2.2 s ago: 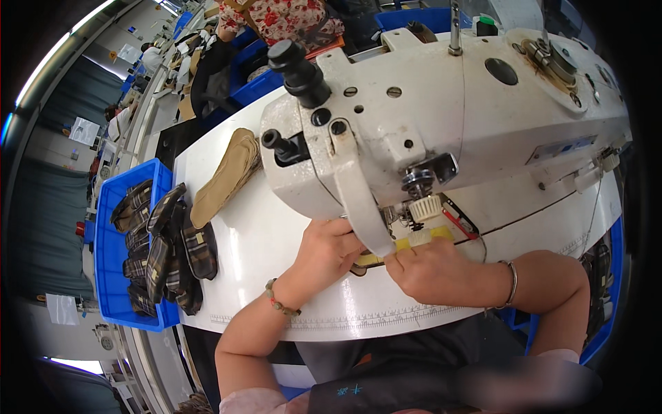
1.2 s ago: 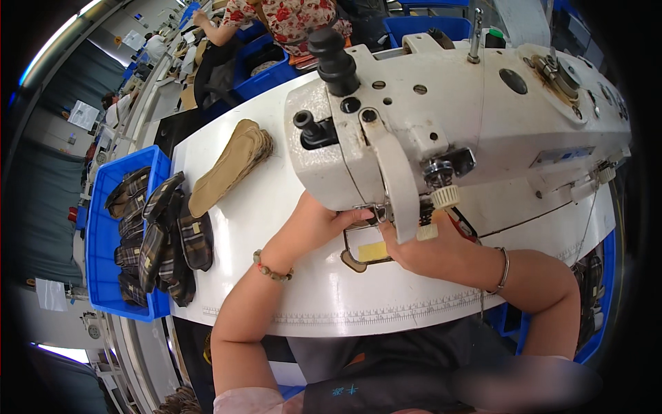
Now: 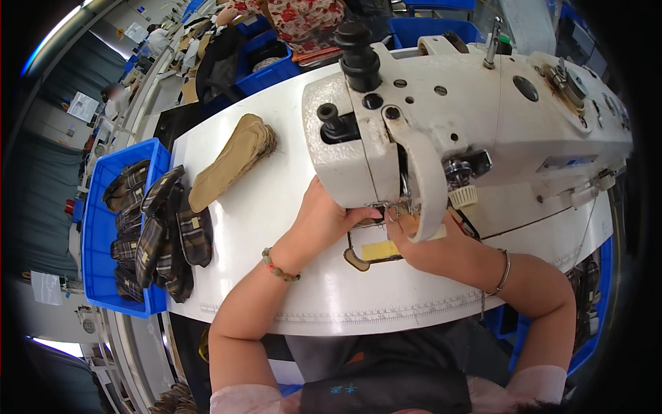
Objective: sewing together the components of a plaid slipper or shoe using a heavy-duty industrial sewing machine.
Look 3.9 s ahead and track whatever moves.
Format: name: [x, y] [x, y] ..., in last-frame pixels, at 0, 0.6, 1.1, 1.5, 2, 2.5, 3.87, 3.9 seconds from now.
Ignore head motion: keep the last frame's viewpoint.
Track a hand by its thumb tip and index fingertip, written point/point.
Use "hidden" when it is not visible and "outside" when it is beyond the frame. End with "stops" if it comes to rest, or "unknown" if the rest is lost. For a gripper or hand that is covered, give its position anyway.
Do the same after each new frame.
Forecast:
plaid slipper with tan sole: [374, 218] [374, 220] [359, 226] [346, 231] [330, 237] [332, 238] [301, 225] [300, 225]
left hand: [378, 219]/[375, 194] [375, 222]/[374, 197] [364, 208]/[364, 188] [360, 202]/[358, 190] [360, 207]/[359, 187] [364, 198]/[365, 190] [363, 232]/[371, 214] [361, 233]/[374, 218]
right hand: [397, 230]/[388, 217] [404, 235]/[388, 217] [402, 243]/[405, 241] [400, 241]/[404, 239] [399, 243]/[404, 242] [392, 247]/[369, 226] [397, 238]/[388, 229] [396, 237]/[389, 230]

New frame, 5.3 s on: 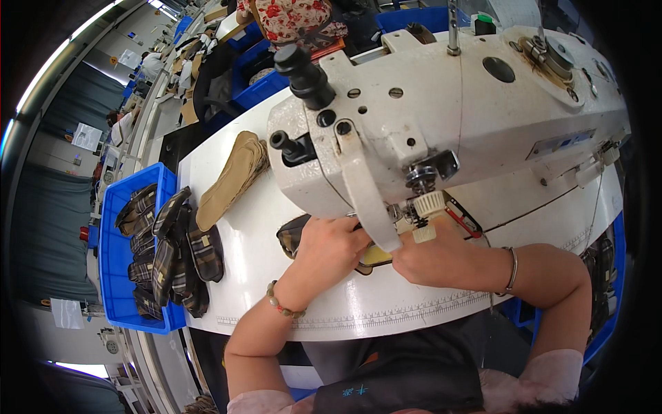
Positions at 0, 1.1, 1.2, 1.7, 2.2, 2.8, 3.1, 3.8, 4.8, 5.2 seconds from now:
plaid slipper with tan sole: [297, 235] [360, 248] [360, 251] [351, 273] [337, 262] [353, 285] [361, 284] [350, 281] [368, 278] [369, 285]
left hand: [364, 237]/[380, 226] [361, 232]/[380, 219] [361, 235]/[379, 222] [365, 234]/[372, 224] [351, 213]/[353, 205] [364, 238]/[376, 225] [370, 234]/[379, 220] [365, 233]/[371, 223] [365, 246]/[379, 230] [366, 256]/[377, 241]
right hand: [394, 254]/[400, 251] [404, 249]/[400, 240] [404, 249]/[398, 239] [404, 241]/[403, 236] [405, 239]/[406, 237] [401, 247]/[405, 244] [400, 250]/[401, 247] [399, 250]/[402, 248] [392, 298]/[403, 273] [395, 286]/[399, 270]

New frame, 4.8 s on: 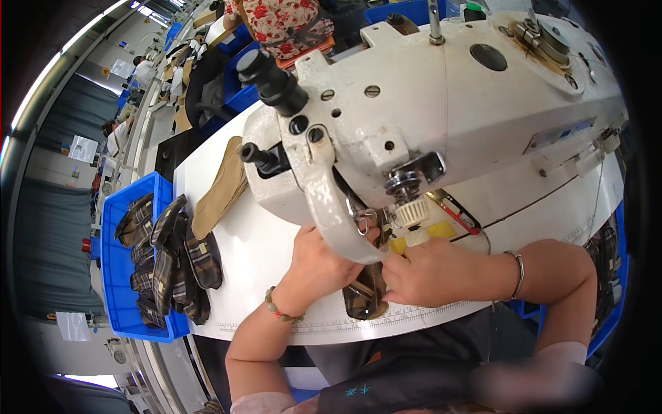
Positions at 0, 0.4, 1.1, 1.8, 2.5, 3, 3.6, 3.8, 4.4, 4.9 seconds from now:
plaid slipper with tan sole: [365, 279] [367, 286] [377, 279] [379, 265] [377, 239] [363, 229] [367, 227] [369, 227] [374, 218] [362, 230]
left hand: [361, 247]/[374, 230] [363, 257]/[373, 241] [367, 250]/[377, 234] [371, 268]/[388, 250] [375, 254]/[373, 227] [357, 264]/[373, 251] [366, 264]/[384, 249] [368, 261]/[385, 248] [367, 226]/[362, 225] [356, 225]/[359, 226]
right hand: [391, 299]/[401, 273] [394, 286]/[397, 270] [401, 274]/[404, 263] [408, 292]/[406, 274] [403, 268]/[409, 263] [403, 272]/[407, 263] [401, 283]/[400, 267] [401, 283]/[400, 267] [401, 254]/[397, 245] [398, 259]/[398, 255]

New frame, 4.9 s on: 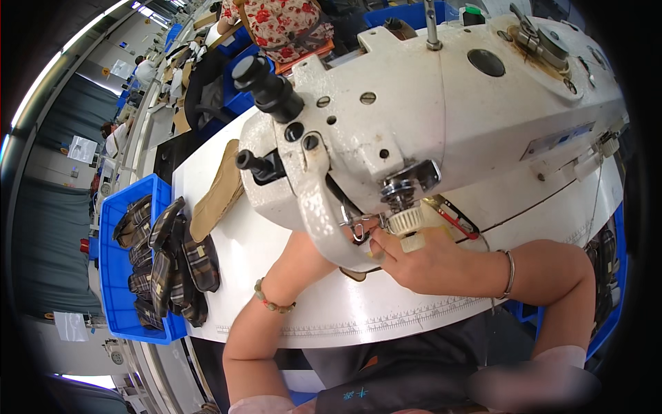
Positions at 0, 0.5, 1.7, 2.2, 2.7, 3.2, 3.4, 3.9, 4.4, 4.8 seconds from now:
plaid slipper with tan sole: [360, 234] [361, 238] [302, 229] [296, 215] [290, 201] [294, 201] [290, 201] [289, 204] [282, 200] [285, 210]
left hand: [354, 230]/[357, 230] [357, 232]/[359, 230] [365, 230]/[366, 224] [341, 236]/[352, 224] [354, 233]/[363, 224] [356, 234]/[364, 225] [351, 237]/[369, 222] [352, 238]/[360, 228] [354, 241]/[363, 226] [357, 245]/[368, 229]
right hand: [396, 263]/[396, 259] [395, 264]/[398, 262] [396, 252]/[396, 247] [395, 239]/[397, 231] [389, 238]/[390, 227] [392, 228]/[389, 218] [395, 236]/[386, 229] [389, 232]/[383, 224] [395, 236]/[384, 226] [402, 243]/[396, 236]

